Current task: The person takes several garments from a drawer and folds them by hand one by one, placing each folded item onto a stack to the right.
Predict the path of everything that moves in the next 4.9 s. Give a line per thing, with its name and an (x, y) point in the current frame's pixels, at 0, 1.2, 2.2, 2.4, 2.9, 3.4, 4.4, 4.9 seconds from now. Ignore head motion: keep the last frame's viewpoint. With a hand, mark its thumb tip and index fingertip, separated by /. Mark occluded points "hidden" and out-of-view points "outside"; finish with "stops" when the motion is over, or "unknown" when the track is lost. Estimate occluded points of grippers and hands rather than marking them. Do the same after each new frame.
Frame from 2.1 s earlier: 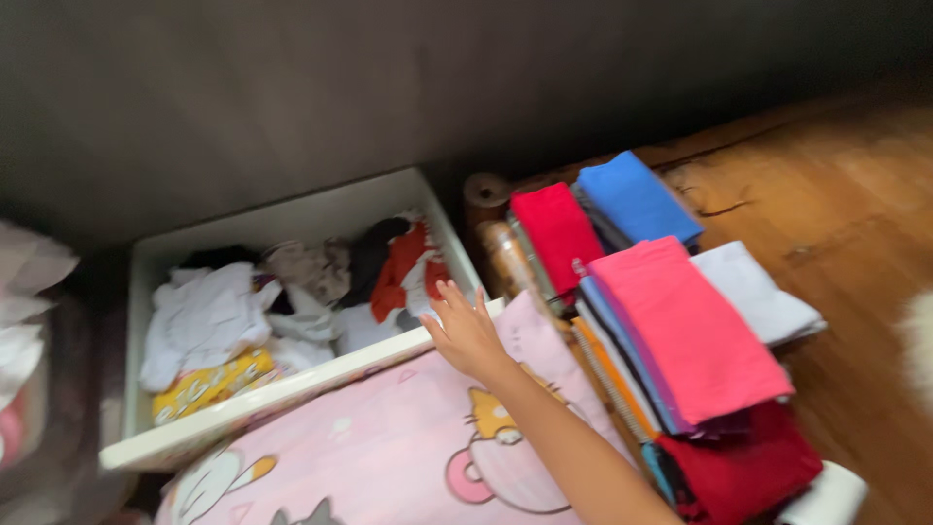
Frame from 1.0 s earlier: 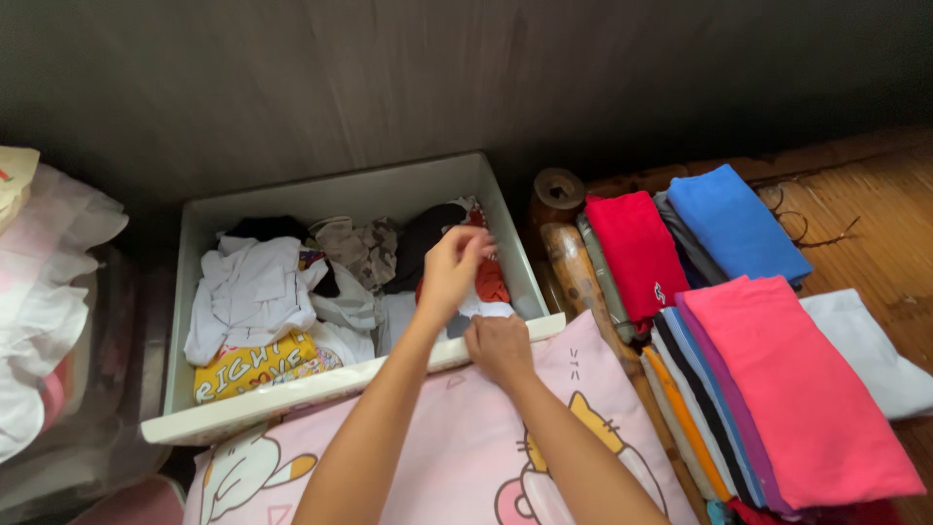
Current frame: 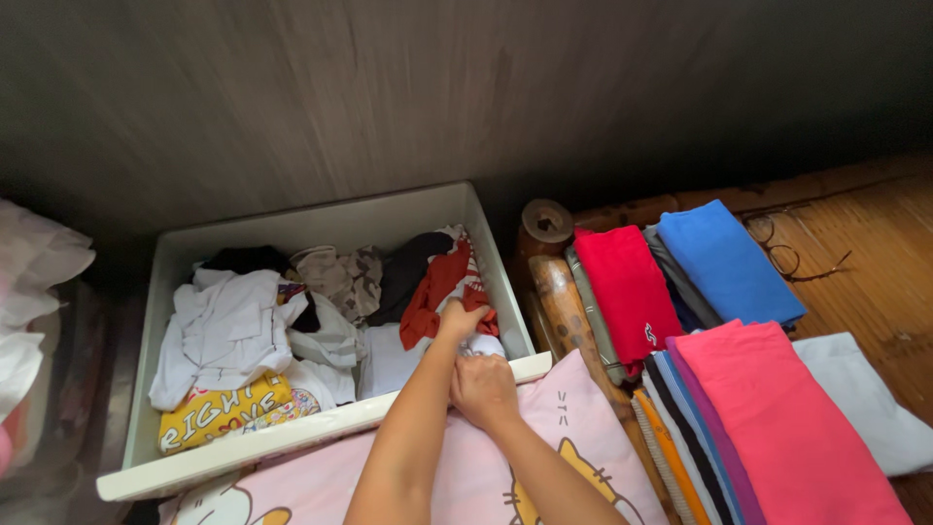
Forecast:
small white garment: (480, 343) (441, 307) outside outside hidden outside outside outside
left hand: (492, 301)/(462, 296) (435, 303)/(437, 297) (433, 473)/(486, 410) outside/(440, 466) outside (393, 458)/(374, 440) outside outside
right hand: (449, 364)/(460, 375) (455, 367)/(465, 375) (564, 337)/(554, 322) (583, 356)/(559, 354) outside/(527, 524) (524, 430)/(546, 401) outside outside

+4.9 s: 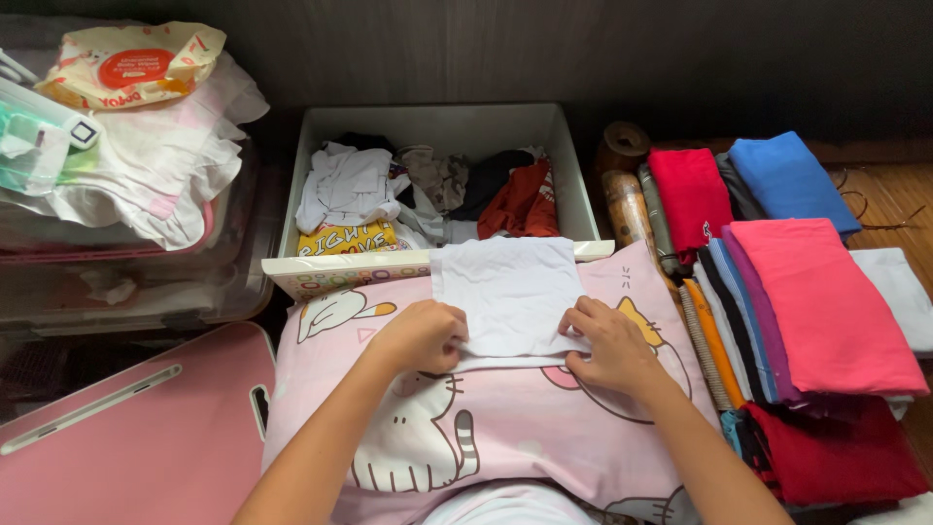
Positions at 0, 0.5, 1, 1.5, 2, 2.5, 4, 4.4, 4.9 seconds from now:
small white garment: (507, 300) (503, 298) (505, 290) (521, 243) (519, 145) (506, 320) (506, 273) (504, 328) (500, 334)
left hand: (456, 356)/(457, 345) (441, 365)/(451, 358) (444, 351)/(436, 349) (414, 173)/(409, 187) (423, 132)/(413, 133) (431, 407)/(445, 374) (444, 302)/(455, 278) (447, 341)/(452, 322) (548, 385)/(521, 326)
right hand: (570, 355)/(568, 335) (606, 350)/(557, 318) (608, 344)/(573, 340) (661, 214)/(656, 213) (619, 145)/(631, 142) (621, 385)/(562, 341) (591, 295)/(576, 278) (570, 326)/(563, 305) (559, 320)/(564, 292)

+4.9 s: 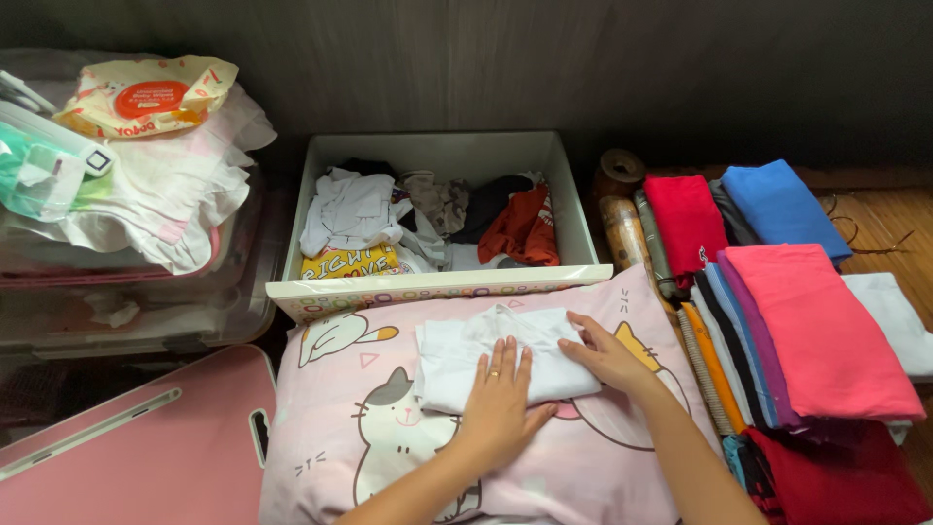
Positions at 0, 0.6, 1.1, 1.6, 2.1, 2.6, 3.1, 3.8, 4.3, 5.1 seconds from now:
small white garment: (503, 357) (462, 358) (456, 353) (504, 347) (716, 292) (845, 281) (835, 310) (864, 309) (880, 319) (880, 319)
left hand: (551, 409)/(523, 350) (441, 361)/(411, 333) (442, 368)/(401, 336) (459, 354)/(479, 281) (649, 244)/(654, 209) (842, 361)/(820, 281) (846, 367)/(813, 280) (856, 363)/(816, 271) (588, 247)/(587, 233) (524, 248)/(522, 242)
right hand: (561, 343)/(566, 315) (454, 349)/(443, 308) (449, 344)/(455, 308) (546, 288)/(518, 297) (762, 289)/(761, 256) (891, 284)/(886, 270) (881, 321)/(886, 303) (811, 288)/(806, 251) (596, 202)/(597, 199) (552, 242)/(556, 225)

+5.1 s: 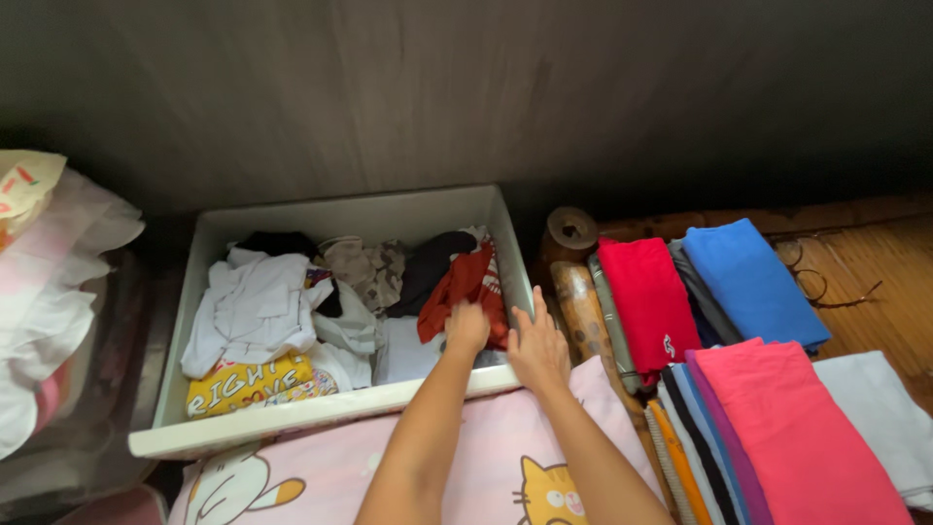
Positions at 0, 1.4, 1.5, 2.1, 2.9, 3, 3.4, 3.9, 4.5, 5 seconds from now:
orange-red tank top with white lettering: (465, 292) (455, 381) (451, 378) (429, 395) outside outside (419, 520) (364, 387) (400, 361) outside
left hand: (482, 320)/(480, 312) (399, 366)/(399, 317) (364, 347)/(372, 316) (385, 521)/(396, 488) (434, 391)/(433, 401) (427, 380)/(432, 385) (354, 295)/(363, 312) (12, 248)/outside (263, 267)/(249, 252) outside
right hand: (512, 333)/(515, 309) (495, 297)/(477, 286) (511, 291)/(490, 279) (587, 296)/(580, 281) (566, 466)/(559, 437) (568, 478)/(548, 439) (544, 381)/(522, 352) (602, 293)/(586, 195) (520, 240)/(507, 210) outside

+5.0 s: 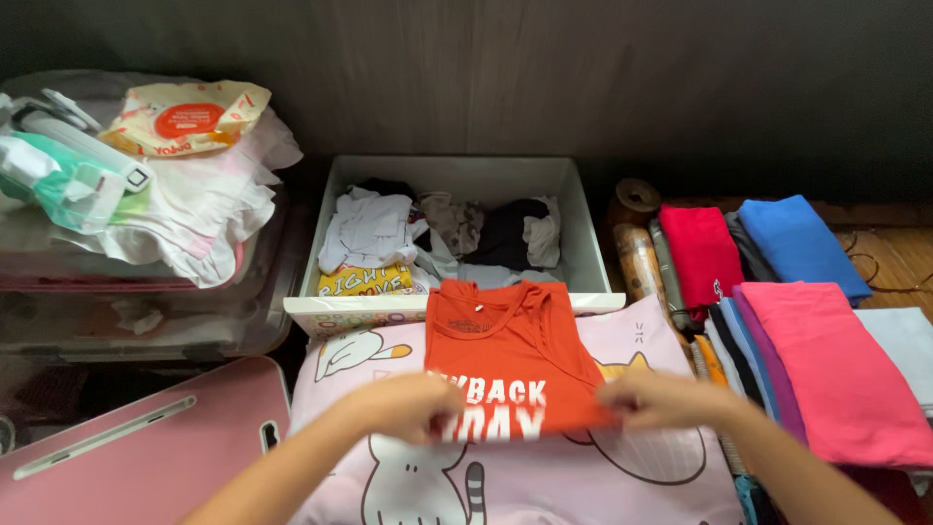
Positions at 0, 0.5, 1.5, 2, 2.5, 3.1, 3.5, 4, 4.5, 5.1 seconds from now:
orange-red tank top with white lettering: (510, 365) (518, 409) (514, 393) (517, 400) (519, 400) (507, 333) (511, 336) (517, 381) (513, 374) (511, 334)
left hand: (431, 436)/(435, 429) (432, 349)/(426, 341) (434, 279)/(446, 276) (441, 404)/(478, 385) (438, 402)/(485, 390) (448, 344)/(460, 340) (462, 344)/(468, 348) (485, 410)/(501, 416) (505, 323)/(493, 331) (470, 350)/(481, 330)
right hand: (625, 426)/(632, 411) (514, 414)/(512, 388) (457, 446)/(426, 387) (559, 399)/(521, 379) (576, 401)/(533, 391) (561, 343)/(547, 335) (564, 314)/(560, 316) (572, 325)/(588, 325) (563, 365)/(621, 339) (584, 355)/(558, 330)

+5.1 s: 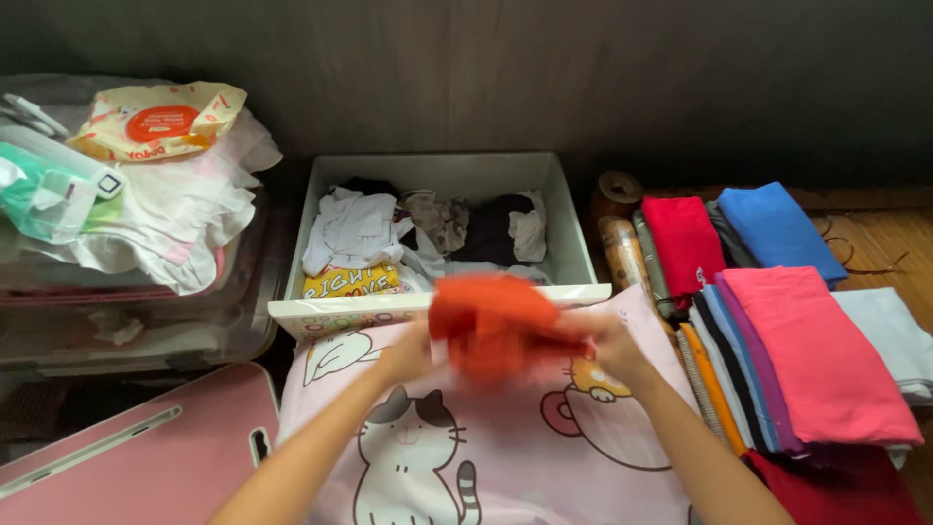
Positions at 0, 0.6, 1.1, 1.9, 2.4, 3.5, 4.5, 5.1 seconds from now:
orange-red tank top with white lettering: (500, 330) (495, 352) (499, 346) (493, 348) (521, 317) (866, 263) (884, 319) (902, 325)
left hand: (461, 348)/(471, 327) (448, 325)/(468, 337) (456, 333)/(449, 346) (474, 385)/(460, 324) (498, 322)/(486, 288) (628, 348)/(613, 300) (644, 343)/(632, 304) (601, 337)/(600, 303)
right hand: (573, 347)/(547, 323) (541, 339)/(539, 347) (542, 318)/(554, 315) (515, 341)/(516, 314) (557, 287)/(557, 271) (881, 239)/(887, 201) (810, 305)/(807, 271) (716, 264)/(710, 241)

